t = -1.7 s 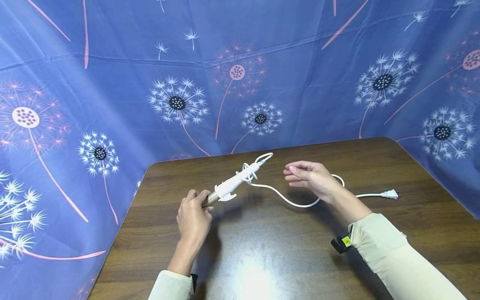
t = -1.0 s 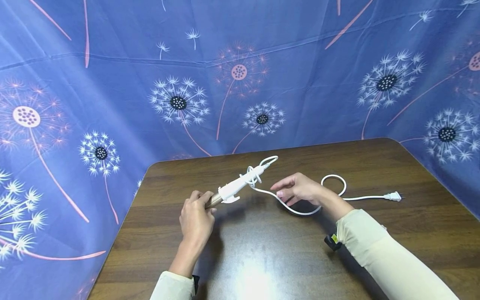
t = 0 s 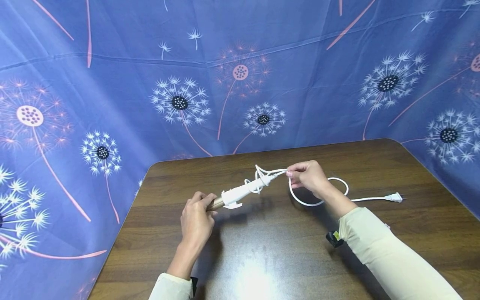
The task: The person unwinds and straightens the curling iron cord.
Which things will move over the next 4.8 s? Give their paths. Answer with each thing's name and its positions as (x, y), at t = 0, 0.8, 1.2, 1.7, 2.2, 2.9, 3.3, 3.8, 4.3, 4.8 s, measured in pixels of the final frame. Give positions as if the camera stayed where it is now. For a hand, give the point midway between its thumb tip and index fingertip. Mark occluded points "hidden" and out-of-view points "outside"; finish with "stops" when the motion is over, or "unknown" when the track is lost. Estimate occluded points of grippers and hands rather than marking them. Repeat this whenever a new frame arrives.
white curling iron with cord: (235, 194) (224, 186) (224, 186) (221, 191) (208, 186) (206, 181) (210, 178) (212, 178) (218, 179) (224, 180)
left hand: (219, 207) (209, 204) (207, 203) (201, 206) (192, 205) (192, 200) (195, 197) (198, 196) (203, 197) (209, 198)
right hand: (292, 173) (312, 161) (316, 161) (327, 151) (338, 150) (325, 169) (321, 174) (317, 172) (303, 168) (285, 168)

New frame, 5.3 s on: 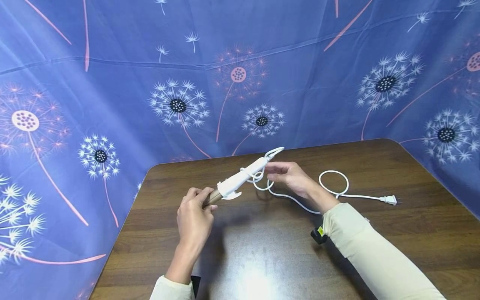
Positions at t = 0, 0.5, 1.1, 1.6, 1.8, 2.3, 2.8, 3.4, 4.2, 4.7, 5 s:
white curling iron with cord: (233, 182) (234, 182) (233, 187) (229, 192) (225, 193) (208, 187) (194, 188) (187, 186) (203, 183) (206, 185) (203, 188)
left hand: (218, 200) (219, 199) (219, 204) (211, 208) (208, 209) (193, 209) (181, 211) (174, 208) (190, 206) stops
right hand: (270, 173) (267, 178) (277, 166) (291, 157) (295, 156) (299, 156) (303, 155) (299, 158) (271, 168) (268, 174) (267, 174)

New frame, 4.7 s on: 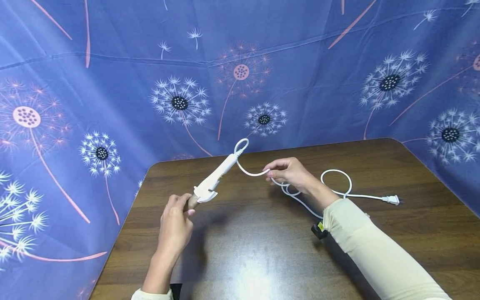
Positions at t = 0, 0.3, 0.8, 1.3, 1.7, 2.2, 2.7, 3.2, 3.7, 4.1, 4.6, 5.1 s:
white curling iron with cord: (209, 184) (206, 187) (201, 199) (191, 206) (180, 204) (176, 196) (172, 194) (165, 199) (158, 205) (154, 208) (152, 210) (150, 211)
left hand: (194, 207) (191, 208) (182, 216) (171, 222) (164, 224) (162, 219) (159, 217) (153, 222) (147, 230) (143, 232) (141, 234) (139, 234)
right hand: (270, 173) (269, 173) (281, 158) (288, 150) (289, 153) (281, 165) (285, 166) (310, 168) (328, 170) (340, 173) (352, 175) (368, 177)

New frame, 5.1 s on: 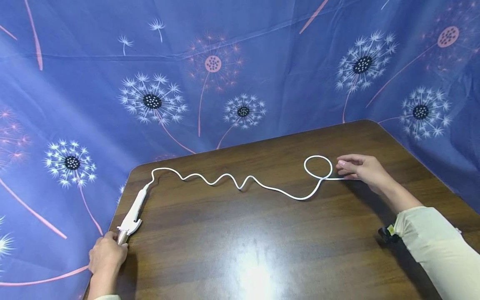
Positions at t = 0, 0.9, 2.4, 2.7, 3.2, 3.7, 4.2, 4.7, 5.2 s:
white curling iron with cord: (132, 217) (134, 216) (129, 216) (126, 218) (120, 219) (118, 219) (119, 221) stops
left hand: (121, 242) (122, 243) (119, 243) (117, 244) (114, 246) (109, 250) (108, 252) (110, 249) (110, 247)
right hand: (347, 162) (355, 169) (388, 167) (403, 166) (431, 171) (436, 172) (431, 174) (417, 170) (410, 158)

